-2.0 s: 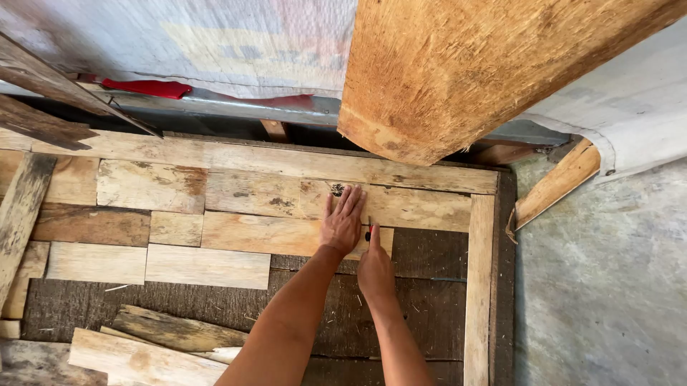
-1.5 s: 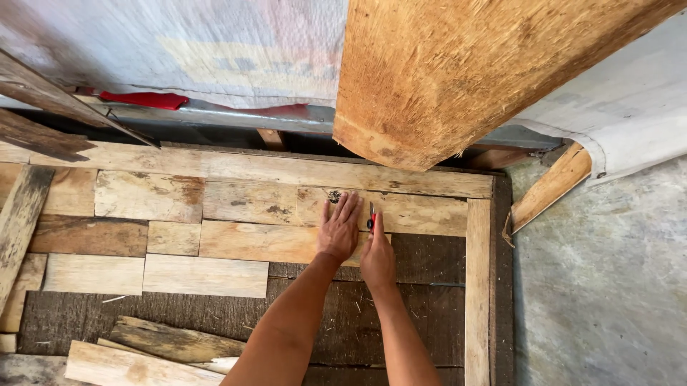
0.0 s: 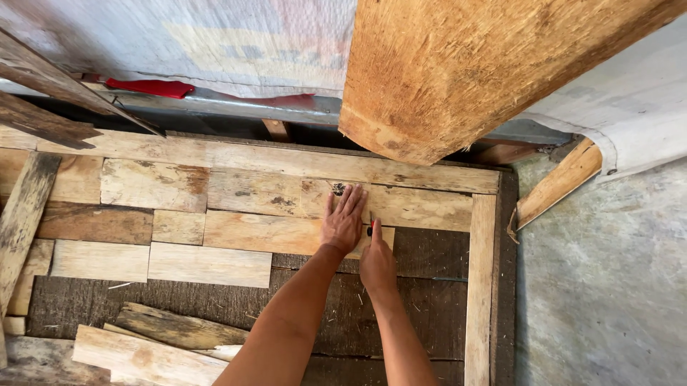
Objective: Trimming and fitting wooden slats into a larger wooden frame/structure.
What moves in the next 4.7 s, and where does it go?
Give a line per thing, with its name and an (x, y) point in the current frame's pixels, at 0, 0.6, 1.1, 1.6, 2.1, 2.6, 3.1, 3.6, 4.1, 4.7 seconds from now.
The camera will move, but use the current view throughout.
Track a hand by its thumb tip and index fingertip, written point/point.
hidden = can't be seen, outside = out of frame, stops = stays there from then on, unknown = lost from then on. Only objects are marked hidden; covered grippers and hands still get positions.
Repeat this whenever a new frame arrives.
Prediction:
red utility knife: (371, 228) (374, 207) (372, 203) (373, 203) (372, 238) (374, 206) (374, 204) (372, 214) (377, 219) (373, 204)
right hand: (369, 245)/(382, 219) (372, 220)/(384, 195) (371, 217)/(383, 191) (370, 216)/(384, 191) (371, 258)/(382, 230) (373, 219)/(385, 194) (371, 219)/(385, 192) (369, 229)/(382, 203) (376, 235)/(390, 209) (370, 220)/(384, 193)

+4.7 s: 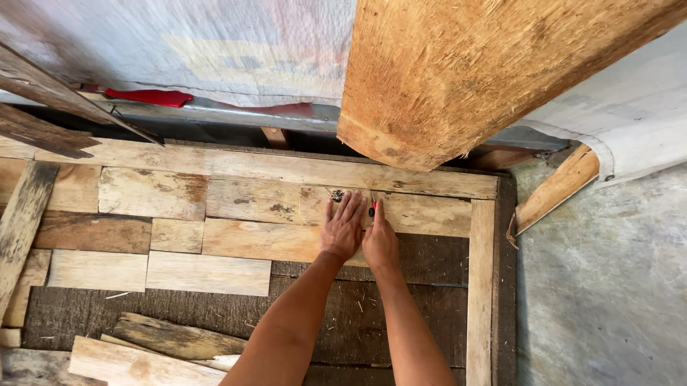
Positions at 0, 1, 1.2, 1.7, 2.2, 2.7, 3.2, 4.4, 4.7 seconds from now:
red utility knife: (372, 210) (393, 218) (388, 206) (387, 210) (387, 210) (388, 209) (390, 209) (415, 263) (411, 261)
short wood piece with black knot: (332, 206) (332, 206) (332, 206) (334, 208) (341, 209) (317, 197) (337, 188) (333, 294) (332, 294)
left hand: (369, 224)/(364, 196) (357, 223)/(363, 195) (358, 223)/(363, 196) (319, 207)/(302, 188) (316, 201)/(305, 188) (282, 202)/(281, 202) (312, 196)/(314, 199) (313, 276)/(307, 268) (309, 279)/(305, 267)
right hand: (370, 226)/(383, 198) (389, 227)/(390, 219) (385, 214)/(385, 206) (385, 216)/(384, 206) (386, 215)/(384, 206) (386, 214)/(384, 205) (386, 214)/(385, 206) (410, 268)/(411, 261) (407, 267)/(407, 260)

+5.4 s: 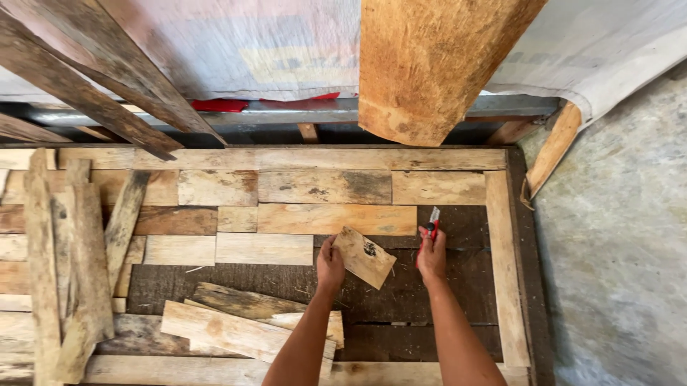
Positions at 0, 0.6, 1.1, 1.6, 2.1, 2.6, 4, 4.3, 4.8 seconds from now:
red utility knife: (433, 227) (447, 254) (486, 252) (497, 250) (432, 269) (364, 285) (285, 318) (354, 289) (380, 306)
short wood piece with black knot: (364, 257) (381, 250) (443, 233) (450, 232) (393, 258) (331, 273) (251, 282) stops
long orange-streaked wooden slat: (246, 336) (246, 336) (246, 336) (246, 336) (246, 336) (246, 336) (251, 329) (250, 304) (281, 295)
left hand: (335, 245)/(338, 236) (354, 246)/(356, 245) (417, 241)/(415, 226) (424, 239)/(426, 229) (360, 264)/(361, 259) (296, 289)/(294, 276) (230, 336)/(229, 329) (224, 329)/(221, 329) (257, 326)/(260, 321)
right hand: (428, 232)/(428, 228) (435, 257)/(437, 256) (472, 248)/(476, 248) (482, 246)/(485, 245) (420, 273)/(421, 270) (354, 290)/(355, 288) (280, 340)/(293, 331) (336, 294)/(349, 306) (365, 296)/(370, 296)

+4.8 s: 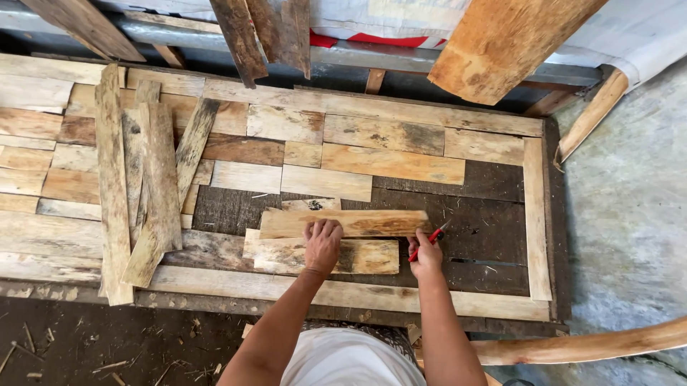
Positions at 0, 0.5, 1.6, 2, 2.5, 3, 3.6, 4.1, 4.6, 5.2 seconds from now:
red utility knife: (432, 239) (443, 238) (459, 245) (487, 234) (520, 212) (525, 198) (522, 200) (508, 191) stops
long orange-streaked wooden slat: (345, 223) (360, 237) (369, 211) (402, 210) (431, 193) (446, 177) (451, 174) (456, 172) stops
left hand: (337, 236)/(340, 232) (356, 237)/(348, 221) (379, 224)/(379, 230) (410, 229)/(410, 199) (430, 207)/(432, 175) (446, 188)/(450, 159) (452, 186)/(456, 158) (454, 186)/(458, 157) stops
right hand: (419, 229)/(422, 231) (430, 228)/(432, 230) (445, 236)/(446, 238) (474, 227)/(474, 225) (507, 204)/(511, 202) (512, 197)/(519, 192) (509, 200)/(518, 193) (502, 196)/(518, 181) stops

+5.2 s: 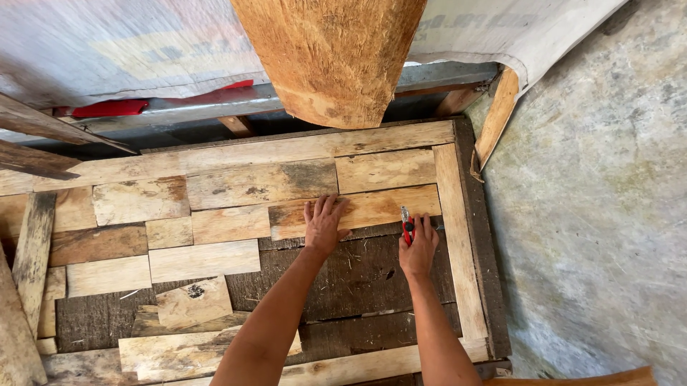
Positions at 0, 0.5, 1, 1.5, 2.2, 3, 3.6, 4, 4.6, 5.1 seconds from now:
red utility knife: (407, 227) (408, 227) (408, 227) (407, 227) (406, 228) (387, 212) (367, 212) stops
right hand: (403, 237)/(417, 215) (404, 238)/(418, 215) (403, 239)/(418, 215) (403, 238)/(418, 215) (403, 240)/(418, 216) (382, 220)/(387, 208) (371, 225)/(371, 200) (370, 226)/(370, 201) stops

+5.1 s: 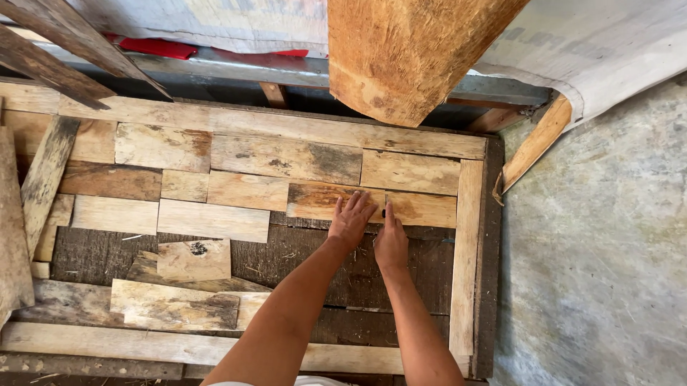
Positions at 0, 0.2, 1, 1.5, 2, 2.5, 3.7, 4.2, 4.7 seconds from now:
red utility knife: (385, 211) (386, 213) (386, 223) (392, 243) (389, 211) (388, 209) (387, 209) (389, 238) (391, 208)
right hand: (384, 227)/(393, 201) (384, 228)/(392, 202) (382, 245)/(391, 218) (389, 258)/(398, 233) (389, 222)/(396, 200) (389, 222)/(396, 199) (388, 224)/(394, 199) (385, 258)/(394, 231) (391, 220)/(398, 198)

